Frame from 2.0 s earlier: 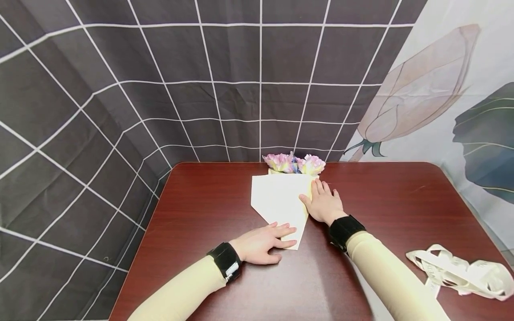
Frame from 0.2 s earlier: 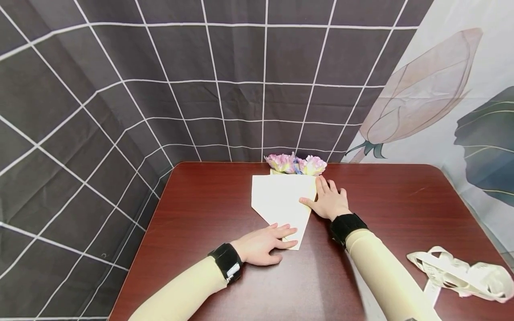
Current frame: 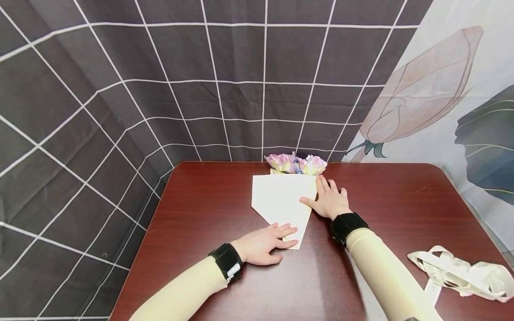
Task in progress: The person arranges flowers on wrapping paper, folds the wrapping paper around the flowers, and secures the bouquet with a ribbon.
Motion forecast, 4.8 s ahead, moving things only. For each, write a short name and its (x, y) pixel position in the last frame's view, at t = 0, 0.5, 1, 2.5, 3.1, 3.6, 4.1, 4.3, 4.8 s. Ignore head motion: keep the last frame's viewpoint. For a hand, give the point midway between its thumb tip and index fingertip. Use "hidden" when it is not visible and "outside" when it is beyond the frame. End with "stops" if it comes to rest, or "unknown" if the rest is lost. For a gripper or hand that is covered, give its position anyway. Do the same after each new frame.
right hand: (313, 188) (314, 188) (310, 206) (339, 175) (330, 185) unknown

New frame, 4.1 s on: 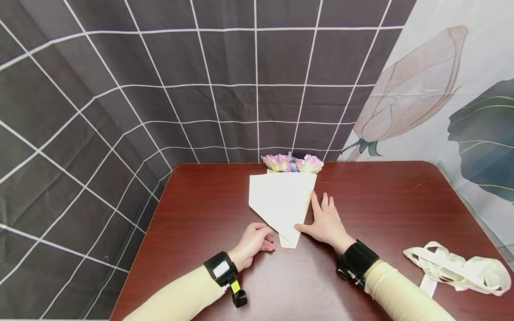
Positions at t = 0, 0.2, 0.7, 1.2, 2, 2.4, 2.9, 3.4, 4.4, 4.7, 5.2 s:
flower bouquet wrapped in cream paper: (286, 194) (286, 194) (286, 194) (288, 193) (287, 190) (284, 191) (281, 193) (250, 198) (188, 194) stops
left hand: (275, 232) (277, 236) (278, 238) (285, 225) (289, 223) (295, 224) (290, 230) (254, 241) (192, 226) (185, 226) (175, 222)

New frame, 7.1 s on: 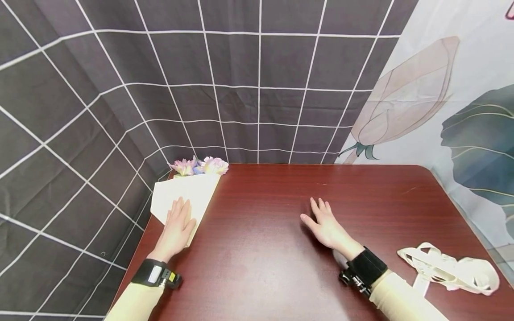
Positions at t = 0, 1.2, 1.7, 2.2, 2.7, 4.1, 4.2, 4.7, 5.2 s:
cream printed ribbon: (448, 268) (431, 266) (378, 247) (318, 242) (309, 229) (297, 235) (296, 236) (298, 235) (292, 239)
left hand: (194, 211) (257, 212) (276, 211) (308, 225) (275, 205) (205, 229) (218, 223) (268, 280) (210, 286)
right hand: (312, 208) (429, 262) (373, 234) (315, 230) (337, 239) (396, 236) (381, 233) (347, 235) (360, 237)

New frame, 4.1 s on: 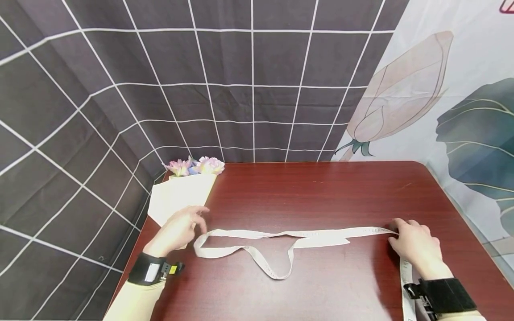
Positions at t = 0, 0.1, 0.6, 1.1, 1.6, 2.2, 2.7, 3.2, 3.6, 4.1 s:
cream printed ribbon: (293, 235) (293, 235) (294, 234) (288, 238) (298, 238) (305, 241) (303, 242) (300, 228) (299, 223) (297, 223)
left hand: (201, 230) (214, 224) (265, 280) (207, 287) (241, 236) (248, 233) (249, 226) (243, 225) (242, 219) (261, 263)
right hand: (392, 233) (378, 230) (344, 233) (357, 235) (373, 232) unknown

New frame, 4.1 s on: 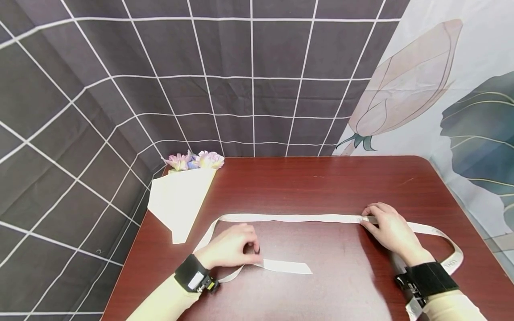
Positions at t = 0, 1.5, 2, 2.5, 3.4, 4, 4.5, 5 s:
left hand: (260, 258) (210, 249) (175, 223) (178, 230) (179, 234) (179, 230) (178, 220) (184, 222)
right hand: (367, 221) (361, 222) (356, 220) stops

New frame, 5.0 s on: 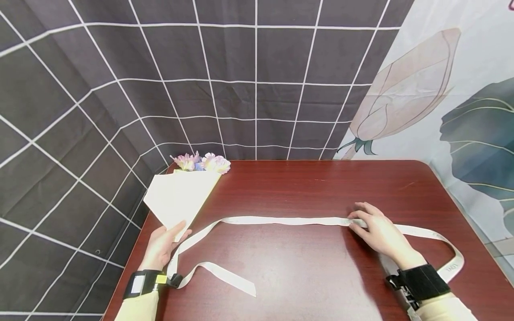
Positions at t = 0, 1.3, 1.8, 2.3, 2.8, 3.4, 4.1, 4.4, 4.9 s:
flower bouquet wrapped in cream paper: (186, 193) (251, 190) (284, 184) (292, 188) (301, 187) (315, 182) (318, 181) (316, 181) (312, 182)
left hand: (186, 224) (253, 228) (284, 223) (293, 227) (284, 220) (296, 213) (289, 202) stops
right hand: (354, 224) (314, 216) (294, 210) (291, 211) (297, 210) (303, 205) (301, 205) stops

